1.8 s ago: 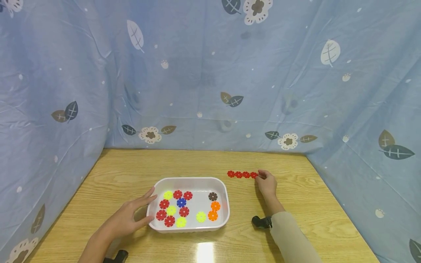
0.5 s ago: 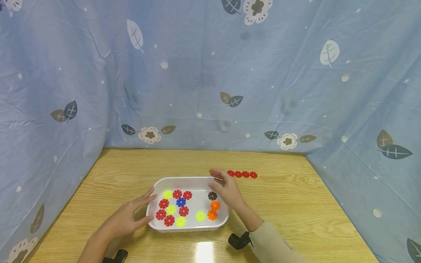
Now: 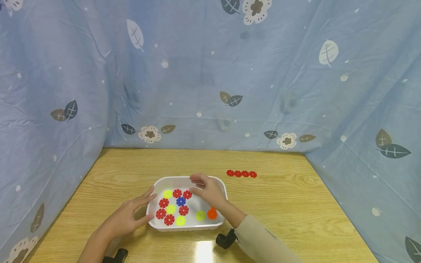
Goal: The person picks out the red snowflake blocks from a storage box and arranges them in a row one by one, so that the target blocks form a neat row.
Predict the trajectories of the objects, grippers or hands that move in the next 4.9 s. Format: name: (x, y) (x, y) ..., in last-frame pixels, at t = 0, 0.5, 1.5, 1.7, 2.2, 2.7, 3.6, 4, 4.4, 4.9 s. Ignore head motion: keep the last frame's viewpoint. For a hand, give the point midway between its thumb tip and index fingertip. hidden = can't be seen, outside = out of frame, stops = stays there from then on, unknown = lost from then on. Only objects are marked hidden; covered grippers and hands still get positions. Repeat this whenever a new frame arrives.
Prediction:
red snowflake block: (187, 194) (187, 194) (188, 197) (188, 197) (191, 194) (194, 185) (231, 165) (251, 165) (261, 171) (262, 174)
right hand: (191, 184) (187, 190) (187, 199) (186, 201) (189, 197) (195, 186) (232, 165) (253, 165) (264, 171) (266, 174)

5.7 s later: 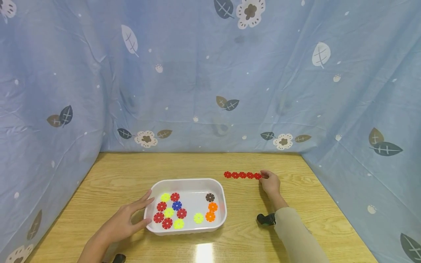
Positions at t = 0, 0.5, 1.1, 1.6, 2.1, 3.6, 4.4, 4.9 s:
red snowflake block: (182, 213) (182, 213) (182, 213) (182, 213) (182, 213) (184, 209) (203, 183) (223, 176)
right hand: (263, 176) (249, 170) (211, 183) (187, 198) (181, 213) (183, 212) (205, 183) (226, 176)

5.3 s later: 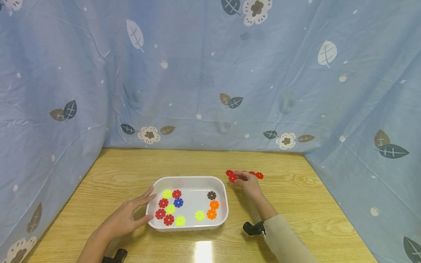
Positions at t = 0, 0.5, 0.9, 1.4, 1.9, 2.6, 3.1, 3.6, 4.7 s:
right hand: (234, 178) (233, 181) (233, 180) (234, 179) (227, 175) (196, 183) (178, 188) (177, 192) (175, 195)

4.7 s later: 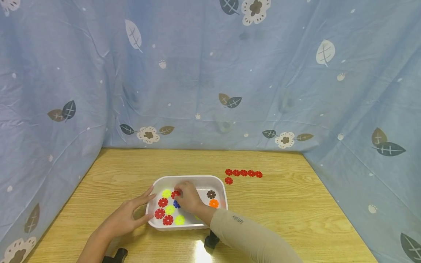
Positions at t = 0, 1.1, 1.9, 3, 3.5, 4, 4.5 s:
red snowflake block: (176, 194) (175, 194) (175, 190) (228, 171) (239, 178) stops
right hand: (175, 194) (172, 198) (174, 191) (229, 172) (241, 179) (240, 180) (238, 176)

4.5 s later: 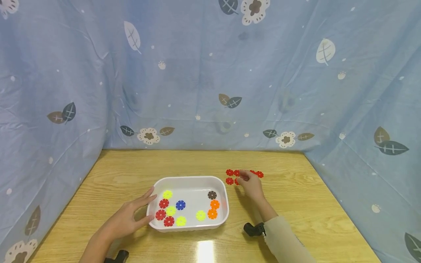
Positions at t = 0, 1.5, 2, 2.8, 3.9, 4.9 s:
red snowflake block: (169, 221) (169, 221) (168, 221) (168, 219) (194, 194) (242, 177)
right hand: (239, 176) (171, 221) (168, 223) (167, 225) (196, 194) (245, 178)

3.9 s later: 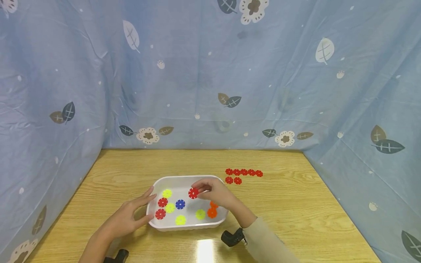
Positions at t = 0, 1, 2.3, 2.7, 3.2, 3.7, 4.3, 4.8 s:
red snowflake block: (193, 193) (241, 176) (246, 180) stops
right hand: (195, 193) (244, 178) (249, 179) (249, 180) (241, 177) (210, 180) (168, 200) (160, 211)

